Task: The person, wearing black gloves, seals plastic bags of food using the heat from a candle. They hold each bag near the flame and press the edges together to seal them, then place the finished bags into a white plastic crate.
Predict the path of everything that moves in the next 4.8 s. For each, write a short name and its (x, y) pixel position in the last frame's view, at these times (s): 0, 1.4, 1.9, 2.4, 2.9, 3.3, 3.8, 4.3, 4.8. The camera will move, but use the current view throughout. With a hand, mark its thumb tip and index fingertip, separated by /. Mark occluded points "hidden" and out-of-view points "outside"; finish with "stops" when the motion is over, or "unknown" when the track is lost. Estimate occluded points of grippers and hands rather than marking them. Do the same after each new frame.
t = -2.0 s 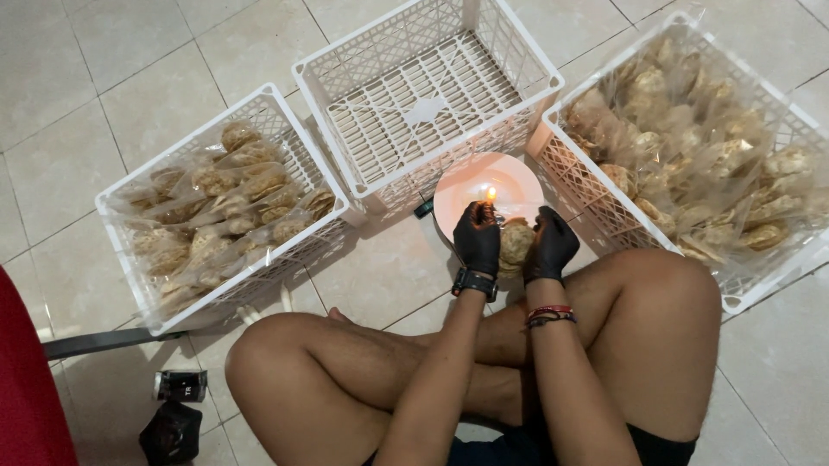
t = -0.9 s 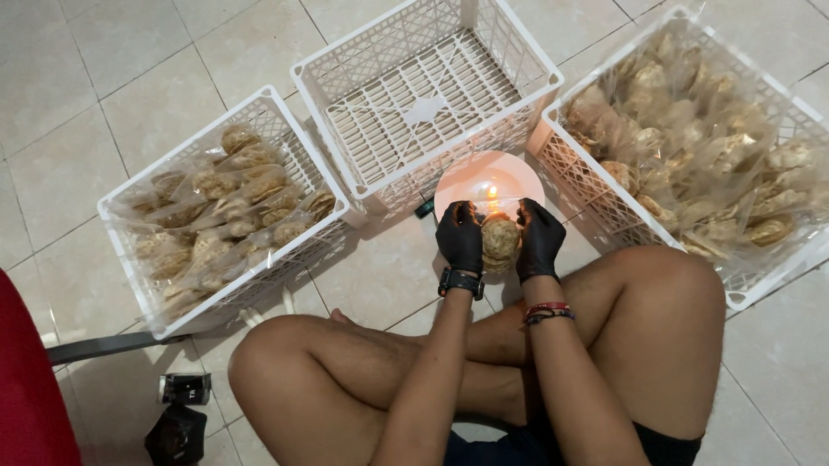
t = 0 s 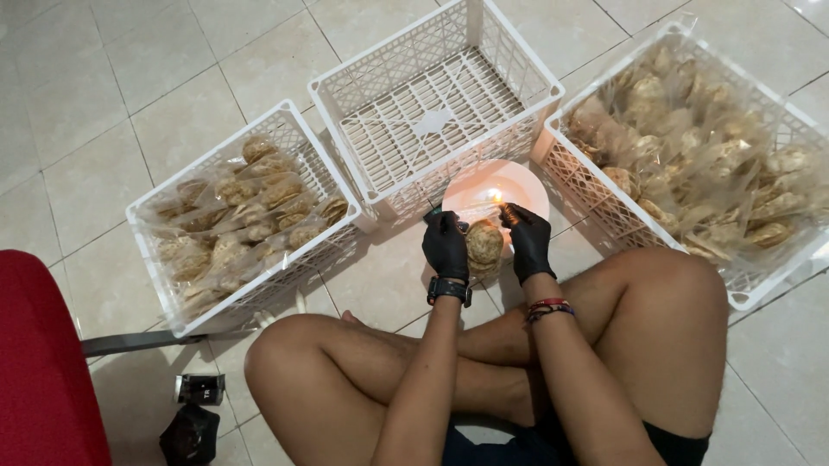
clear plastic bag of round crackers: (483, 243) (518, 239) (498, 241) (479, 243) (448, 256) (418, 283) (384, 303) (359, 313) (359, 315)
left hand: (449, 214)/(457, 221) (499, 211)/(492, 209) (466, 209)/(472, 213) (448, 215)/(453, 219) (420, 235)/(429, 239) (413, 252)/(418, 254) (407, 261)/(410, 262) (404, 267)/(410, 267) (399, 268)/(402, 267)
right hand: (501, 203)/(504, 205) (541, 206)/(539, 212) (517, 202)/(520, 207) (497, 205)/(501, 207) (470, 217)/(474, 219) (460, 243)/(466, 240) (424, 271)/(428, 245) (412, 261)/(411, 260) (411, 278)/(409, 262)

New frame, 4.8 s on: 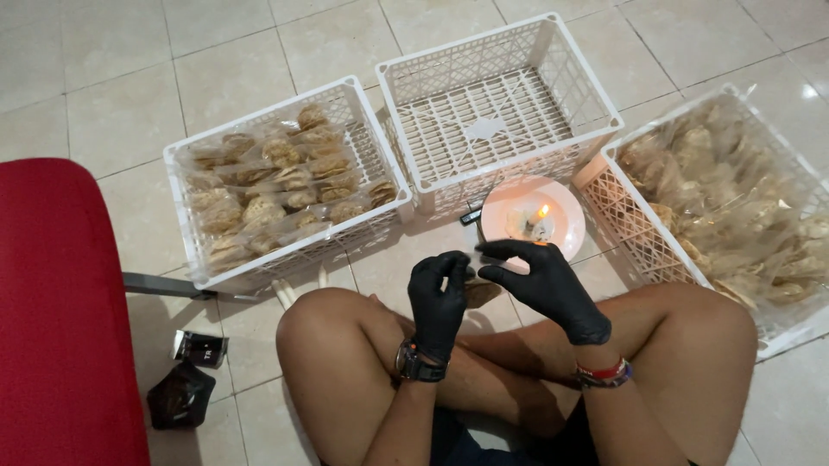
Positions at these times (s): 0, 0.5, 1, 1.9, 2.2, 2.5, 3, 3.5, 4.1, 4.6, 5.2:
clear plastic bag of round crackers: (481, 286) (415, 243) (353, 133) (359, 181) (361, 182) (363, 182) (343, 177) stops
left hand: (463, 258)/(467, 258) (403, 208)/(404, 209) (344, 179)/(336, 155) (323, 174)/(322, 174) (322, 176)/(321, 171) (323, 180)/(324, 172) (323, 141)/(297, 117) (379, 169)/(408, 145) (376, 185)/(387, 148) (426, 170)/(396, 160) (472, 197)/(456, 185)
right hand: (479, 269)/(479, 253) (431, 231)/(427, 219) (353, 116)/(348, 104) (374, 170)/(362, 165) (374, 179)/(367, 167) (376, 178)/(370, 167) (356, 178)/(342, 126) (371, 235)/(333, 161) (353, 223)/(353, 150) (428, 204)/(464, 173) (514, 232)/(526, 242)

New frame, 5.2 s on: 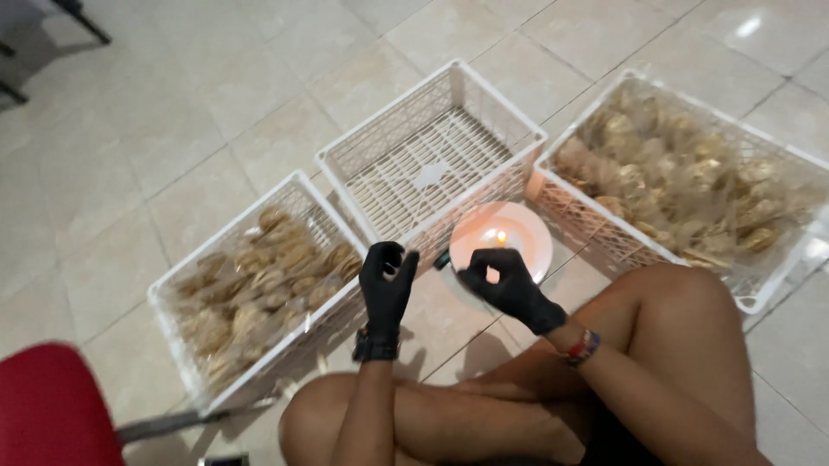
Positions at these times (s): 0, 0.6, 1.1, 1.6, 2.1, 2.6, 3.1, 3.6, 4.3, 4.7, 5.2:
clear plastic bag of round crackers: hidden (737, 253) (737, 253) (724, 257) (770, 239) (738, 234) (741, 224) (722, 213) (682, 201) (686, 214) (690, 218)
left hand: (413, 255)/(396, 249) (437, 297)/(421, 268) (630, 297)/(625, 255) (705, 262)/(704, 226) (742, 262)/(723, 196) (735, 258)/(725, 213) (758, 244)/(756, 204) (734, 238)/(720, 193) (704, 222)/(675, 172) (706, 241)/(680, 182) (705, 243)/(681, 189)
right hand: (455, 277)/(469, 284) (765, 218)/(761, 251) (766, 271)/(795, 233) (744, 259)/(751, 254) (810, 222)/(821, 215) (785, 212)/(799, 197) (771, 210)/(764, 203) (796, 218)/(794, 191) outside outside (807, 186)/(809, 187)

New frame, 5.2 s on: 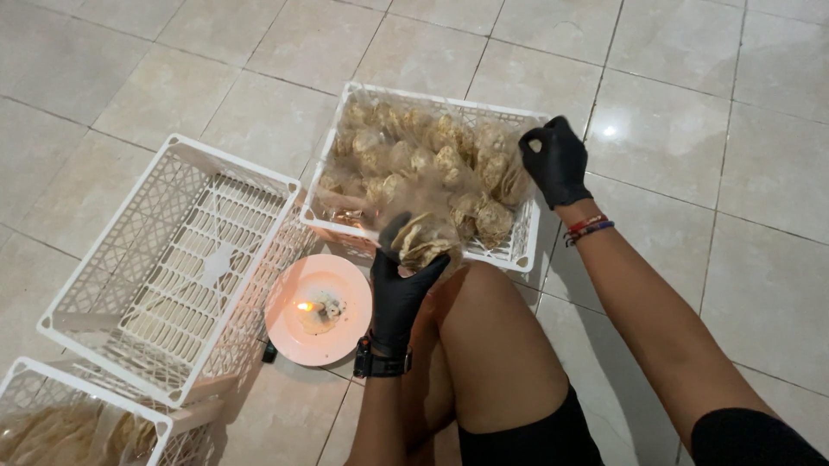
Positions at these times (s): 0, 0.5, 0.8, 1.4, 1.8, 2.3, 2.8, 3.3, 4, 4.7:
clear plastic bag of round crackers: (424, 239) (427, 240) (430, 244) (425, 243) (428, 239) (430, 251) (375, 299) (361, 346) (312, 397) (291, 422)
left hand: (442, 260)/(402, 216) (456, 258)/(414, 217) (456, 260)/(415, 223) (452, 261)/(410, 223) (456, 254)/(412, 213) (453, 266)/(422, 224) (396, 301)/(359, 269) (372, 337)/(344, 299) (321, 408)/(289, 376) (273, 408)/(269, 395)
right hand: (523, 142)/(525, 142) (523, 178)/(538, 120) (505, 202)/(513, 187) (508, 182)/(505, 167) (511, 202)/(497, 192) (430, 216)/(435, 207) (380, 267)/(362, 232) (356, 303)/(346, 304) (332, 401)/(310, 352) (301, 401)/(283, 376)

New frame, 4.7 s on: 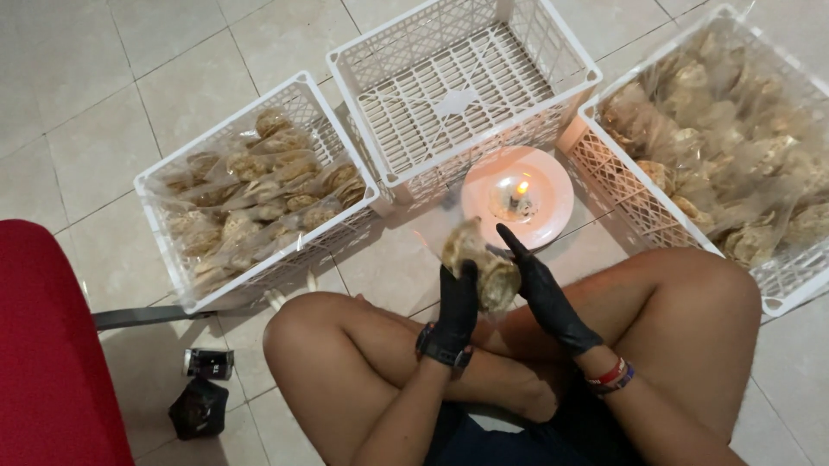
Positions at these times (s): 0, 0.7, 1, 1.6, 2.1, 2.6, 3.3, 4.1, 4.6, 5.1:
clear plastic bag of round crackers: (481, 265) (483, 257) (484, 251) (476, 253) (493, 254) (510, 259) (475, 253) (470, 254) (469, 244) (512, 285)
left hand: (481, 244)/(465, 233) (501, 255)/(463, 222) (515, 280)/(487, 240) (499, 262)/(477, 227) (512, 275)/(495, 243) (511, 266)/(473, 208) (489, 247)/(456, 223) (464, 242)/(458, 222) (505, 247)/(474, 221) (532, 328)/(530, 271)
right hand: (512, 257)/(498, 227) (496, 263)/(497, 240) (511, 261)/(512, 241) (504, 283)/(507, 246) (513, 275)/(511, 244) (512, 278)/(511, 238) (480, 302)/(504, 232) (489, 285)/(488, 246) (490, 287)/(494, 262) (550, 277)/(537, 239)

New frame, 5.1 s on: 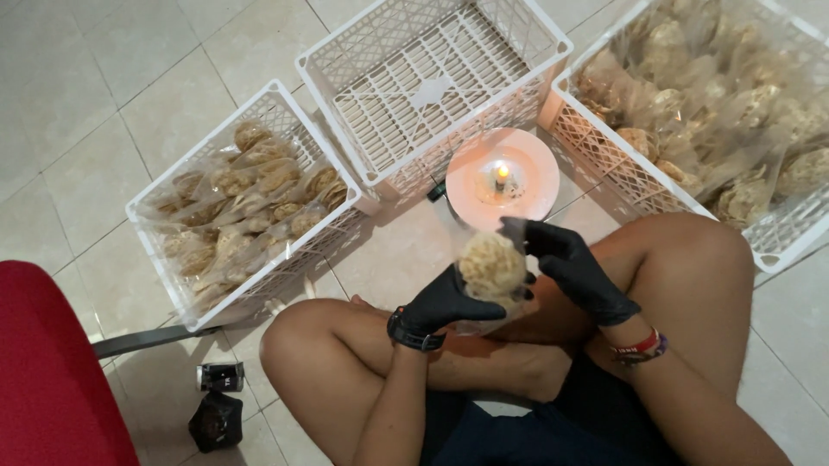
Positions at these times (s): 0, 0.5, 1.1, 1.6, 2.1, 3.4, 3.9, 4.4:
clear plastic bag of round crackers: (492, 269) (513, 277) (510, 267) (503, 281) (498, 279) (508, 293) (507, 295) (501, 276)
left hand: (515, 310)/(510, 253) (524, 280)/(520, 255) (511, 256)/(503, 233) (500, 245)/(490, 232) (480, 235)/(480, 236) (465, 225)/(470, 223) (462, 230)/(467, 226) (465, 236)/(472, 237)
right hand: (528, 257)/(513, 220) (524, 225)/(518, 223) (521, 227)/(520, 231) (514, 230)/(514, 241) (509, 225)/(505, 240) (528, 223)/(514, 216) (532, 231)/(518, 222) (542, 240)/(531, 246)

